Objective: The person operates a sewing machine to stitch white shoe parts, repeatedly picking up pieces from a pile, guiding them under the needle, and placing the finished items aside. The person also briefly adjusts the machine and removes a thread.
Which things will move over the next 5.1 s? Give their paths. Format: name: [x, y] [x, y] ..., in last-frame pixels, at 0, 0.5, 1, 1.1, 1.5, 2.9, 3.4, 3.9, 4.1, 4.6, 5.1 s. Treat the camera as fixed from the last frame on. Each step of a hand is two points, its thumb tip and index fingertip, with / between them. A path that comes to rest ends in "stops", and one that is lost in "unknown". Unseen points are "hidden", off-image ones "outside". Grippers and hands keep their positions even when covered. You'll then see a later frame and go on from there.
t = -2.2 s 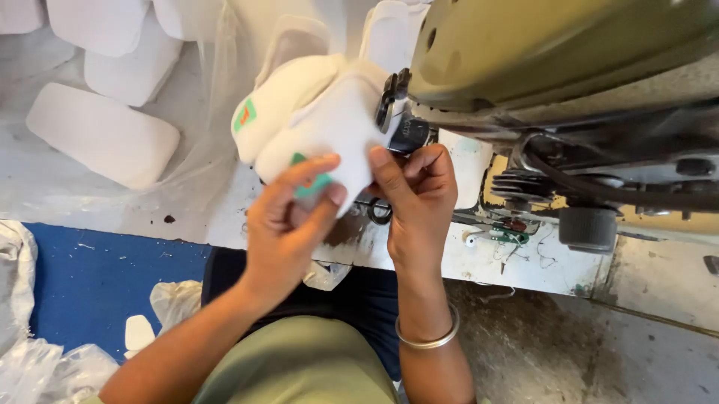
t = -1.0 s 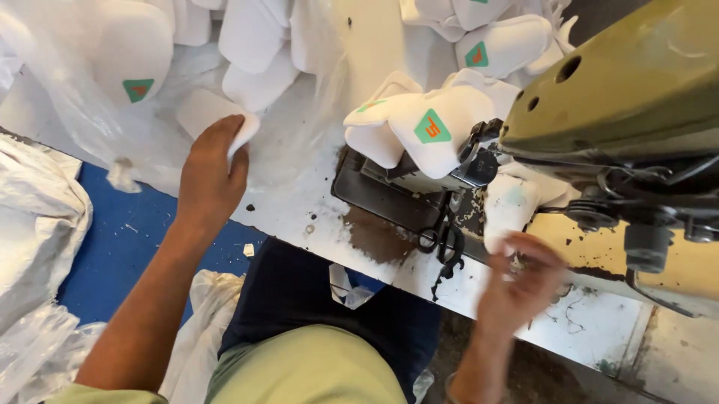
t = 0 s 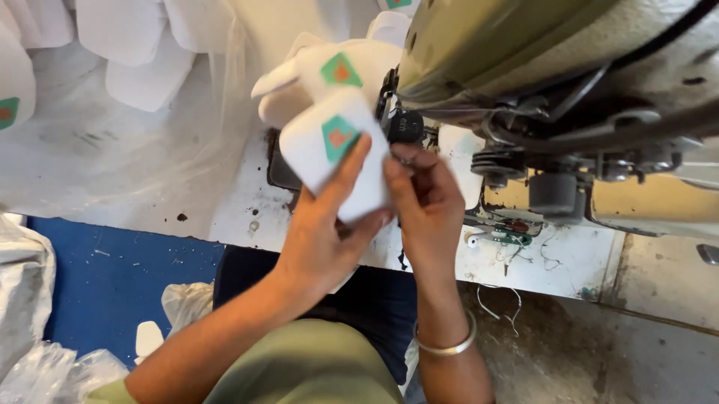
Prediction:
white shoe tongue with green logo: [335, 157] [339, 117] [352, 91] [352, 84] [309, 89] [277, 116] stops
white shoe tongue with green logo: hidden hidden hidden hidden hidden hidden [278, 216] [328, 237] [349, 211] [349, 138] [346, 114]
left hand: [384, 218]/[366, 140] [363, 186]/[368, 99] [360, 154]/[381, 61] [357, 147]/[383, 63] [366, 141]/[346, 81] [145, 52]/[64, 32] [270, 271]/[276, 257] [338, 271]/[353, 242] [375, 266]/[377, 209] [377, 193]/[371, 117] [359, 178]/[371, 89]
right hand: [390, 171]/[391, 154] [621, 220]/[645, 234] [382, 150]/[393, 162] [382, 137]/[404, 161] [390, 134]/[411, 158] [641, 244]/[698, 278] [310, 226]/[299, 216] [373, 257]/[365, 235] [392, 216]/[385, 199] [531, 181]/[572, 183] [617, 215]/[628, 217]

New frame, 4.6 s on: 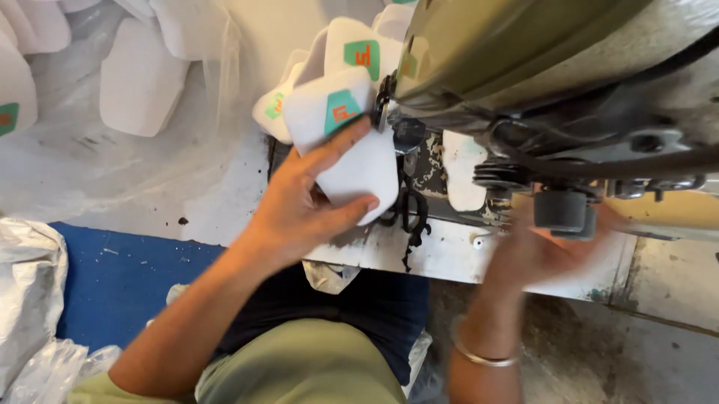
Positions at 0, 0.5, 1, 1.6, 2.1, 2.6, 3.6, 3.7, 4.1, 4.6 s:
white shoe tongue with green logo: [343, 146] [339, 120] [348, 84] [319, 145] [338, 110] [268, 100] stops
white shoe tongue with green logo: [144, 76] [144, 76] [144, 76] [144, 76] [144, 76] [144, 76] [331, 245] [339, 235] [347, 155] [336, 139]
left hand: [372, 204]/[365, 124] [353, 188]/[365, 94] [346, 139]/[388, 48] [312, 172]/[302, 154] [357, 167]/[348, 118] [240, 105]/[243, 92] [333, 300]/[351, 270] [354, 309]/[365, 252] [388, 222]/[369, 137] [352, 210]/[362, 126]
right hand: [535, 191]/[580, 193] [627, 228]/[639, 229] [379, 146]/[402, 173] [387, 147]/[407, 170] [454, 180]/[492, 162] [676, 249]/outside [366, 274]/[362, 254] [378, 258]/[374, 236] [413, 173]/[431, 171] [688, 252]/outside

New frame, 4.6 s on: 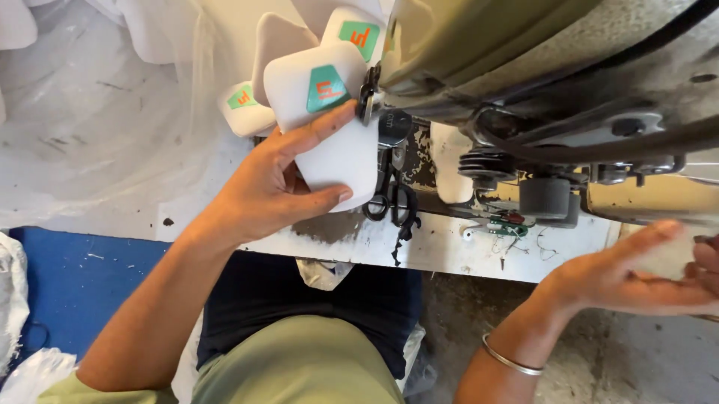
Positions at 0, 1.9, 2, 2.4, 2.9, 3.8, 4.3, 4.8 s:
white shoe tongue with green logo: [326, 126] [319, 93] [331, 102] [339, 102] stops
white shoe tongue with green logo: hidden hidden hidden hidden [217, 189] [308, 281] [337, 260] [339, 159]
left hand: [342, 195]/[351, 109] [346, 144]/[343, 92] [343, 142]/[349, 94] [56, 95]/outside [211, 237]/[180, 180] [311, 291]/[322, 262] [337, 293]/[354, 250] [376, 223]/[362, 143]
right hand: [674, 230]/[717, 246] [580, 198]/[632, 227] unknown

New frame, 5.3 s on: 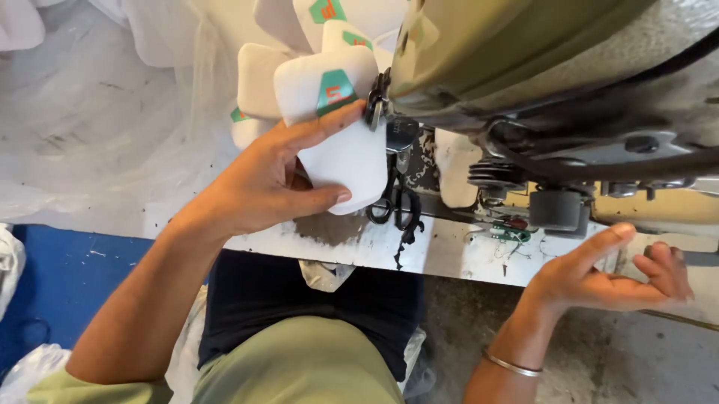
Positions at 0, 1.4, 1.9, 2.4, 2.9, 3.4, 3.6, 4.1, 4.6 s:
white shoe tongue with green logo: [334, 129] [304, 133] [321, 126] [349, 105] stops
white shoe tongue with green logo: hidden hidden hidden hidden hidden [42, 174] [42, 174] [125, 149] [120, 184]
clear plastic bag of white pieces: [110, 95] [110, 95] [110, 95] [110, 95] [56, 99] [81, 94] [104, 111] stops
left hand: [341, 193]/[359, 103] [295, 169]/[281, 131] [341, 179]/[330, 131] [325, 148]/[327, 92] outside outside outside [174, 176]/[105, 134] [137, 208]/[110, 182]
right hand: [647, 227]/[680, 249] [374, 142]/[396, 167] [396, 165]/[419, 169] [617, 238]/[652, 257] [343, 244]/[356, 227] [146, 238]/[175, 149] [188, 244]/[195, 187] [262, 151]/[279, 122] [285, 254]/[295, 216]

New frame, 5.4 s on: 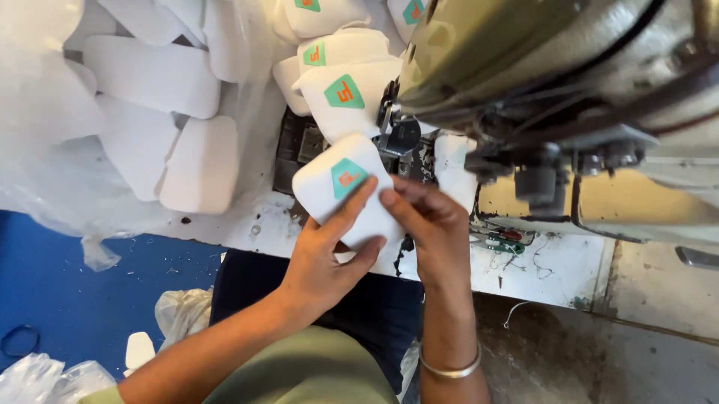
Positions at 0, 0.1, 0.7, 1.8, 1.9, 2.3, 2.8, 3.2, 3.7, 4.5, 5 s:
white shoe tongue with green logo: [348, 191] [349, 174] [342, 117] [305, 96] [314, 94] [317, 131] [330, 92] [342, 107] stops
white shoe tongue with green logo: [200, 165] [200, 165] [200, 165] [200, 165] [200, 165] [200, 165] [200, 165] [200, 165] [205, 188] [309, 269] [341, 253]
left hand: [381, 249]/[380, 185] [383, 230]/[371, 160] [359, 173]/[362, 93] [336, 140]/[325, 93] [293, 104]/[284, 77] [330, 180]/[325, 150] [345, 124]/[341, 86] [278, 147]/[257, 106] [195, 241]/[187, 201] [297, 303]/[307, 273] [350, 305]/[365, 261]
right hand: [387, 199]/[391, 180] [386, 177]/[392, 161] [604, 219]/[632, 231] [366, 133]/[392, 154] [368, 130]/[394, 156] [369, 134]/[392, 153] [564, 174]/[597, 198] [621, 247]/[657, 258] [299, 255]/[313, 232] [339, 274]/[332, 252] [379, 266]/[376, 245]

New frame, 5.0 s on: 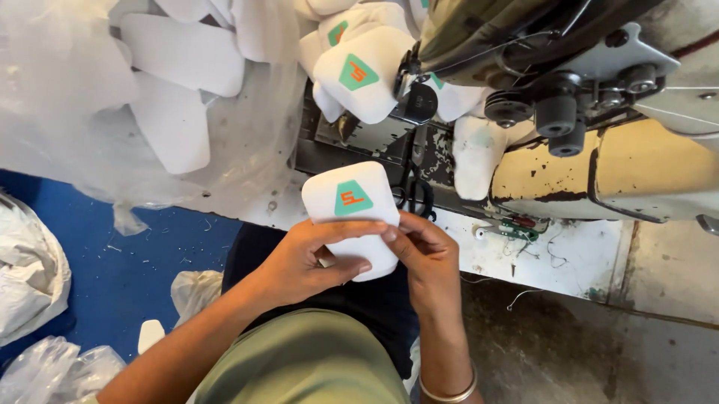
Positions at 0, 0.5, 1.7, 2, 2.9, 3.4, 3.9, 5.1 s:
white shoe tongue with green logo: [353, 220] [358, 97] [356, 31] [323, 57] [353, 50] [355, 62] stops
white shoe tongue with green logo: [172, 123] [172, 123] [172, 123] [172, 123] [172, 123] [172, 123] [283, 167] [359, 95]
left hand: [363, 267]/[379, 222] [388, 141]/[382, 55] [353, 66]/outside [346, 87]/[331, 44] [371, 85]/[366, 44] [226, 100]/[183, 57] [213, 180]/[217, 156] [398, 128]/[389, 46]
right hand: [391, 232]/[389, 212] [409, 93]/[436, 105] [389, 84]/[413, 110] [391, 84]/[418, 109] [609, 149]/[636, 170] [654, 211]/[701, 226] [320, 199]/[306, 188] [461, 106]/[481, 101]

